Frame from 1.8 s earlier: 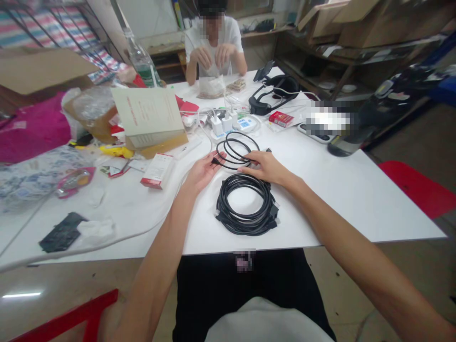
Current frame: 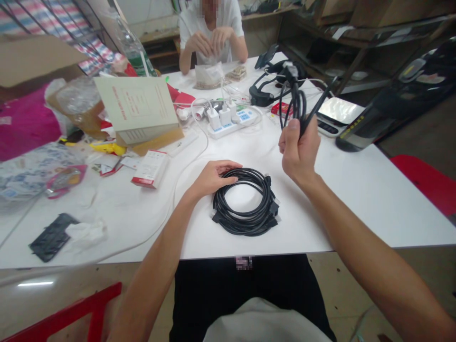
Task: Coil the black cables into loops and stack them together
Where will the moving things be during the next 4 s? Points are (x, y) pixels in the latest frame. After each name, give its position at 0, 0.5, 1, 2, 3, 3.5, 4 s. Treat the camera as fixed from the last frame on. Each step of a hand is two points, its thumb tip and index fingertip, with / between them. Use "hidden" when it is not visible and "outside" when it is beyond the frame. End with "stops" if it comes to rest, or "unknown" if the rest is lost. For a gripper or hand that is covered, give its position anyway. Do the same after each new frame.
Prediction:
black HDMI cable: (259, 144) (232, 167) (232, 170) hidden hidden hidden hidden
stack of coiled black cables: (245, 200) (231, 177) (233, 176) stops
left hand: (239, 181)/(242, 168) (222, 161)/(219, 152) (218, 150)/(217, 151) (220, 159)/(218, 148) (225, 163)/(224, 151) (210, 144)/(212, 145) (208, 144)/(209, 145)

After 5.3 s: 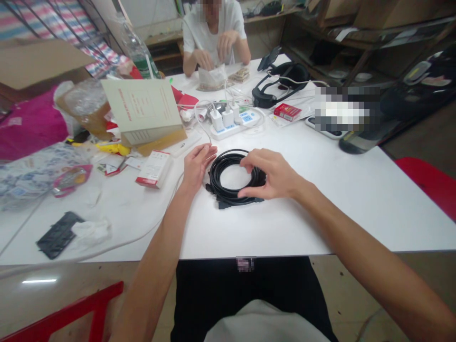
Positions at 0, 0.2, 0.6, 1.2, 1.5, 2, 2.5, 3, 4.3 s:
stack of coiled black cables: (237, 178) (237, 176) (249, 159) (259, 149) (258, 150) (258, 150) (258, 150) (258, 150) (276, 138)
right hand: (238, 196)/(244, 172) (233, 220)/(240, 193) (240, 188)/(252, 175) (243, 173)/(255, 157) (245, 165)/(256, 147) (245, 164)/(256, 147) (245, 163)/(255, 147) (245, 163)/(255, 148) (257, 156)/(268, 150)

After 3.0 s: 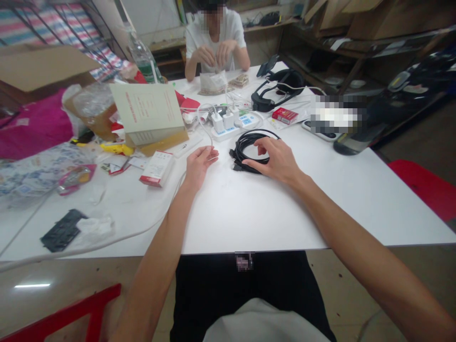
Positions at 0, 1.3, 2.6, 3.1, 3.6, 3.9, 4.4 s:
black HDMI cable: hidden hidden hidden (222, 202) (233, 185) (232, 174) (236, 169)
stack of coiled black cables: (256, 150) (273, 140) (273, 143) stops
right hand: (244, 163)/(254, 148) (255, 156)/(266, 151) unknown

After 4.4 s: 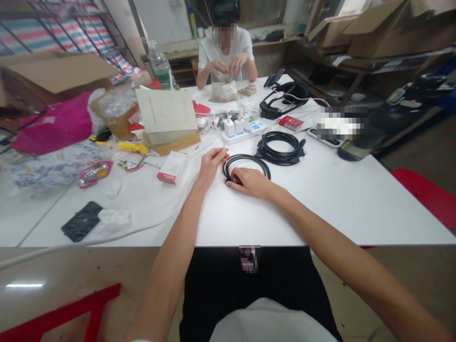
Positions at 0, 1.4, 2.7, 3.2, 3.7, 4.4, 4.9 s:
black HDMI cable: (247, 169) (246, 157) (237, 156) (245, 147) (258, 144) (242, 156) (237, 169)
right hand: (228, 183)/(234, 180) (247, 157)/(248, 152) (244, 161)/(240, 158) unknown

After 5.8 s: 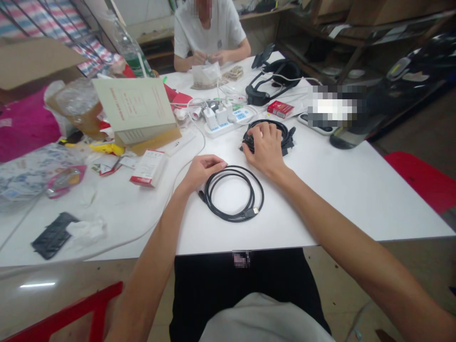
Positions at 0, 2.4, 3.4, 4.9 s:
black HDMI cable: hidden (230, 127) (221, 141) (212, 123)
left hand: (228, 165)/(226, 165) (198, 139)/(210, 143) (198, 143)/(207, 139) (213, 150)/(223, 149)
right hand: (242, 146)/(247, 140) (209, 177)/(212, 170) (210, 139)/(218, 138) (219, 105)/(232, 106)

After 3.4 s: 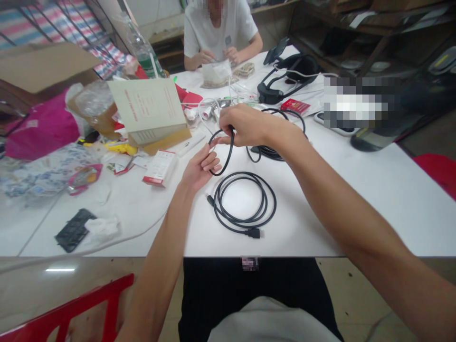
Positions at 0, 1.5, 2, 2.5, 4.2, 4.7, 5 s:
black HDMI cable: (232, 143) (225, 124) (240, 101) (259, 72) (236, 126) (238, 124) (240, 123)
left hand: (209, 144)/(218, 140) (224, 152)/(234, 150) (224, 153)/(233, 151) (218, 142)/(238, 147) (200, 147)/(201, 134) (213, 144)/(222, 142) (218, 148)/(227, 143)
right hand: (221, 140)/(229, 139) (232, 106)/(247, 107) unknown

